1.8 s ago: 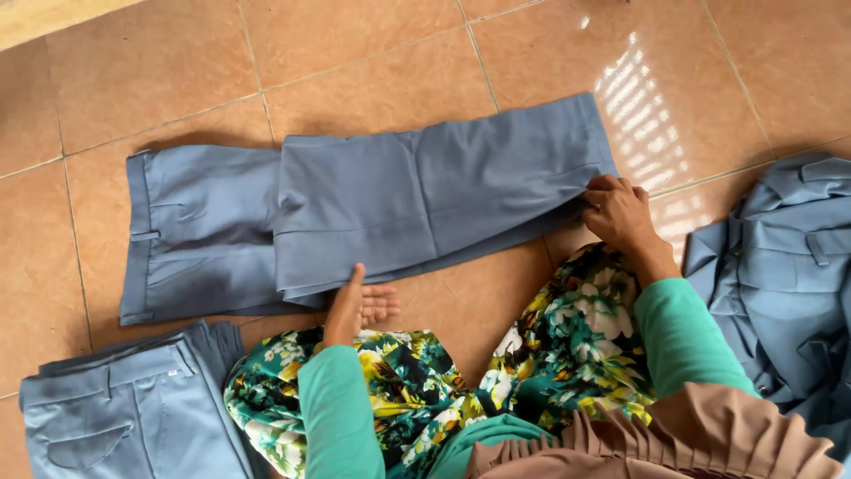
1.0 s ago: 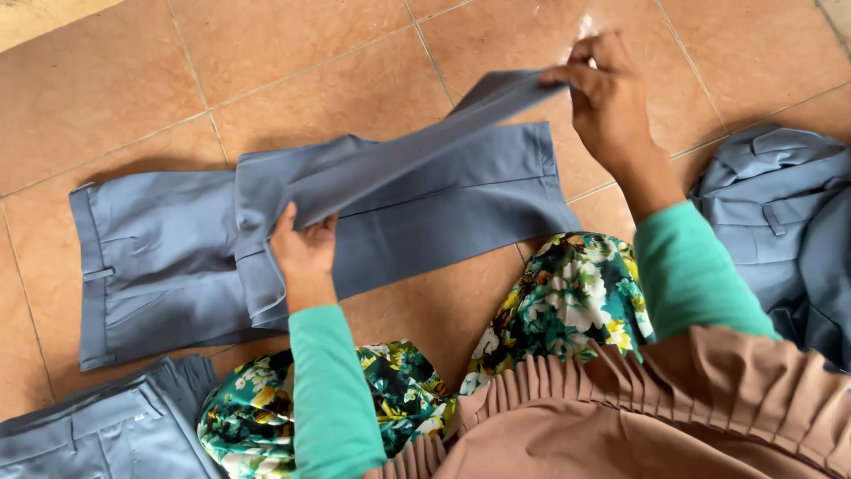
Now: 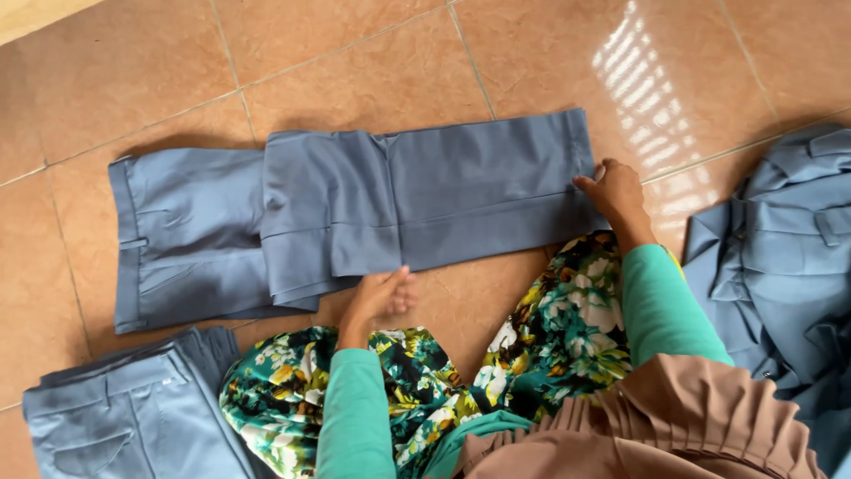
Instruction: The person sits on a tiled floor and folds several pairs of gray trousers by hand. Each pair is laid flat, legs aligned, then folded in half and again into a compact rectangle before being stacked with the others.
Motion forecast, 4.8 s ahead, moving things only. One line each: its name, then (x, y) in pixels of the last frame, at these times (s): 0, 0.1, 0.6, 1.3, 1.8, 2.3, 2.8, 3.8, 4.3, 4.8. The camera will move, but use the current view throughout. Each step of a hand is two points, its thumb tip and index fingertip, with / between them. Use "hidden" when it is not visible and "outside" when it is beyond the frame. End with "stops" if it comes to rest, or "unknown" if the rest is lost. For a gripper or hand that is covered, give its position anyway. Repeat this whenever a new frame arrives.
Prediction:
gray trousers: (352, 216) (353, 213) (371, 203) (433, 190) (353, 218) (356, 215) (355, 215) (353, 219) (348, 220) (423, 199)
left hand: (406, 264)/(409, 275) (399, 248)/(401, 243) (409, 219)/(404, 200) (527, 227)/(523, 204) (369, 229)/(370, 231) (352, 297)/(350, 287) (350, 302)/(350, 299) (382, 234)/(368, 237) (370, 249)/(363, 227) (474, 236)/(458, 203)
right hand: (576, 179)/(602, 166) (563, 184)/(601, 174) (602, 129)/(610, 121) (606, 51)/(608, 4) (439, 211)/(439, 180) (483, 220)/(481, 190) (483, 219)/(480, 188) (516, 191)/(510, 175) (524, 201)/(537, 189) (555, 159)/(559, 137)

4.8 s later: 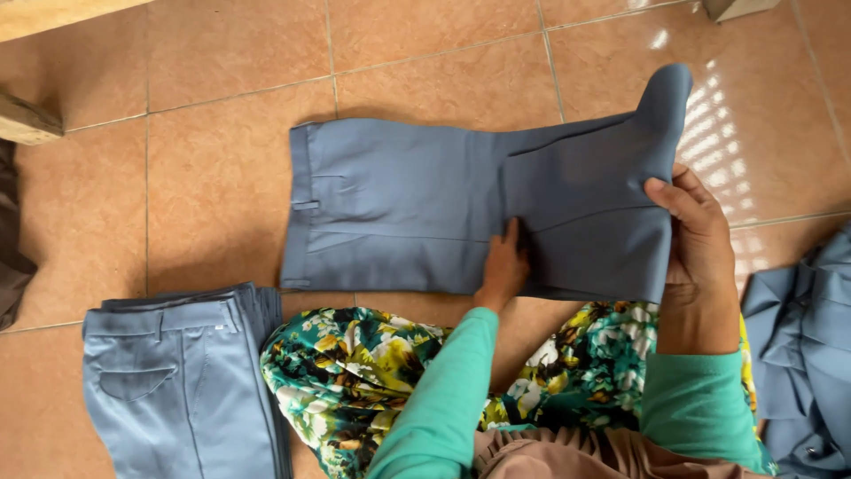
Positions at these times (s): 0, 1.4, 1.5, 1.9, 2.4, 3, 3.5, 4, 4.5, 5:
gray trousers: (492, 206) (474, 216) (473, 215) (467, 217) (457, 213) (467, 217) (461, 220) (463, 221) (468, 236) (383, 270)
left hand: (525, 253)/(515, 218) (443, 204)/(447, 214) (412, 218)/(413, 221) (394, 236)/(386, 228) (429, 229)/(415, 202) (428, 255)/(404, 235) (425, 253)/(404, 234) (411, 259)/(381, 240) (415, 264)/(386, 264) (372, 244)/(335, 237)
right hand: (646, 187)/(652, 168) (580, 231)/(580, 218) (581, 232)/(581, 219) (566, 239)/(564, 226) (487, 227)/(490, 205) (480, 202)/(486, 175) (504, 162)/(516, 138) (528, 237)/(538, 208) (512, 319)/(518, 256) (477, 306)/(478, 302)

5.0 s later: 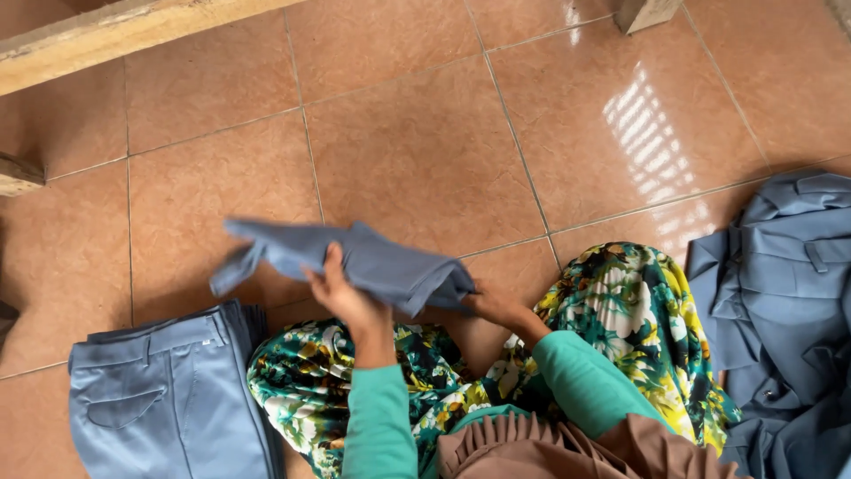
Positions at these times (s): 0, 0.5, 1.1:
gray trousers: (356, 263) (425, 215) (424, 252)
left hand: (340, 228)/(308, 232) (452, 281)/(456, 314) (415, 293)/(402, 290)
right hand: (451, 295)/(452, 293) (475, 262)/(480, 267) (505, 210)/(502, 222)

